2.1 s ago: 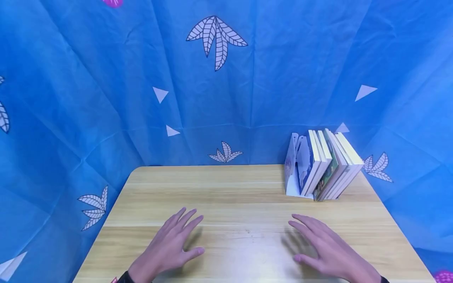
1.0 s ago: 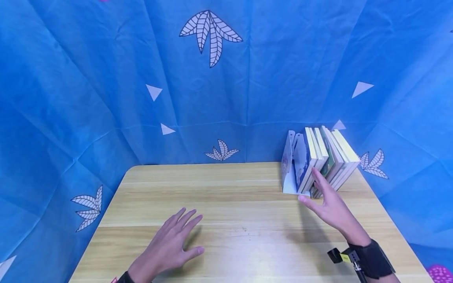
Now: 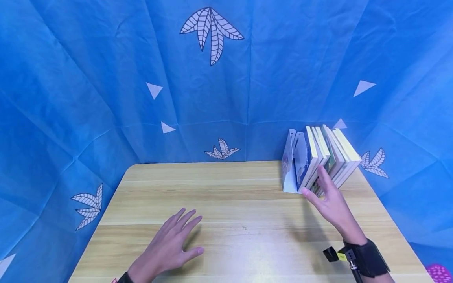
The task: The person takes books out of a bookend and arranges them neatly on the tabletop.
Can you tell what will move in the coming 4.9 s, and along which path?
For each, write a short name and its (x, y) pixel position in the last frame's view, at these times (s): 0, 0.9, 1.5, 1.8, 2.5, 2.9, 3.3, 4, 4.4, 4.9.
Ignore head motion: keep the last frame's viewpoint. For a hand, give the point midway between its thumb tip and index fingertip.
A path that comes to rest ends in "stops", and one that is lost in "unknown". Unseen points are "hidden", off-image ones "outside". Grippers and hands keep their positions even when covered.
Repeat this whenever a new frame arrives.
blue Diary of a Wimpy Kid book: (307, 157) (308, 157) (308, 156) (309, 157) (314, 168) (323, 179) (314, 197) (273, 231) (263, 245) (261, 244)
right hand: (308, 175) (300, 168) (304, 167) (308, 172) (321, 183) (336, 189) (330, 192) (287, 208) (275, 219) (273, 220)

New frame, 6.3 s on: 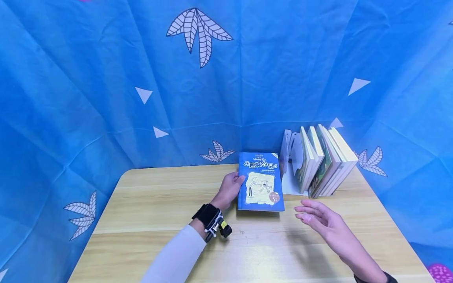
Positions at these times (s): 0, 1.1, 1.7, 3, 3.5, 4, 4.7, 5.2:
lime green and yellow book: (305, 159) (305, 159) (305, 159) (309, 158) (310, 161) (322, 170) (317, 181) (281, 215)
left hand: (238, 174) (244, 180) (243, 185) (233, 217) (233, 240) (230, 238) (231, 233) (231, 228)
right hand: (298, 207) (304, 199) (312, 180) (303, 174) (311, 176) (332, 177) (338, 182) (300, 202)

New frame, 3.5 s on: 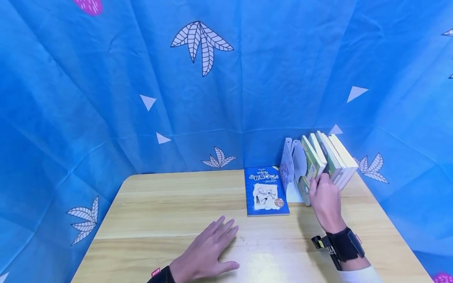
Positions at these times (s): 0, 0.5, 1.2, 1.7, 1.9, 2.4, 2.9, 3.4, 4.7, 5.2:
lime green and yellow book: (310, 167) (322, 175) (317, 186) (282, 219) (271, 231) (259, 240) (259, 233) (243, 202) (227, 189) (228, 189)
left hand: (233, 245) (230, 243) (231, 238) (231, 233) (231, 232) (236, 243) (238, 231) (222, 203) (209, 187) (211, 187)
right hand: (312, 181) (331, 183) (338, 187) (301, 207) (289, 215) (275, 223) (277, 219) (291, 215) (315, 199) (319, 182)

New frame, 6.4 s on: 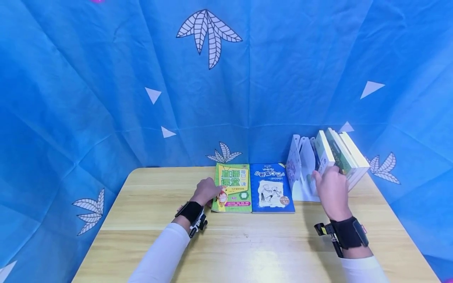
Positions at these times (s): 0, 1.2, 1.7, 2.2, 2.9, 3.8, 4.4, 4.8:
pale mint book with sky picture: (323, 160) (323, 169) (328, 172) (335, 176) (297, 203) (265, 227) (233, 200) (203, 184)
left hand: (213, 189) (212, 193) (211, 191) (218, 186) (250, 194) (242, 224) (211, 197) (185, 181)
right hand: (317, 174) (327, 177) (337, 177) (354, 183) (314, 192) (279, 213) (280, 218) (287, 220)

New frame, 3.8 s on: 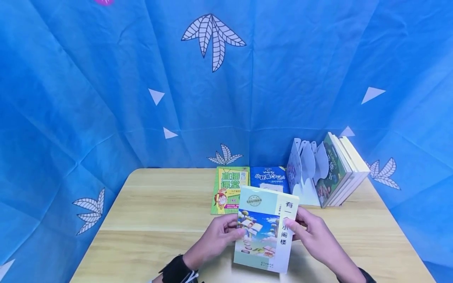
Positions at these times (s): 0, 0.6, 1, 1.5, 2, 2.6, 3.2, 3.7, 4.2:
pale mint book with sky picture: (265, 229) (234, 202) (204, 186) (193, 190) (195, 190) stops
left hand: (243, 226) (212, 199) (186, 182) (176, 185) (178, 186) (180, 189) (178, 191) stops
right hand: (279, 215) (281, 220) (288, 223) (289, 225) (290, 224) (298, 221) (311, 214) (339, 191) (337, 182)

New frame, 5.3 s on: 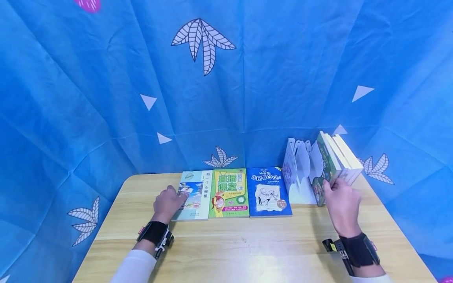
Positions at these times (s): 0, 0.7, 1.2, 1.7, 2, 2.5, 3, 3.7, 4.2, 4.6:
dark green book with cartoon children: (325, 168) (329, 175) (345, 172) (356, 177) (314, 195) (267, 224) (255, 237) (246, 232) (216, 210) (182, 193)
left hand: (175, 196) (193, 190) (204, 199) (213, 204) (218, 210) (224, 226) (229, 240) (218, 230) (190, 210) (156, 192)
right hand: (322, 185) (333, 187) (357, 185) (380, 188) (339, 198) (291, 216) (277, 225) (273, 223) (290, 220) (304, 219)

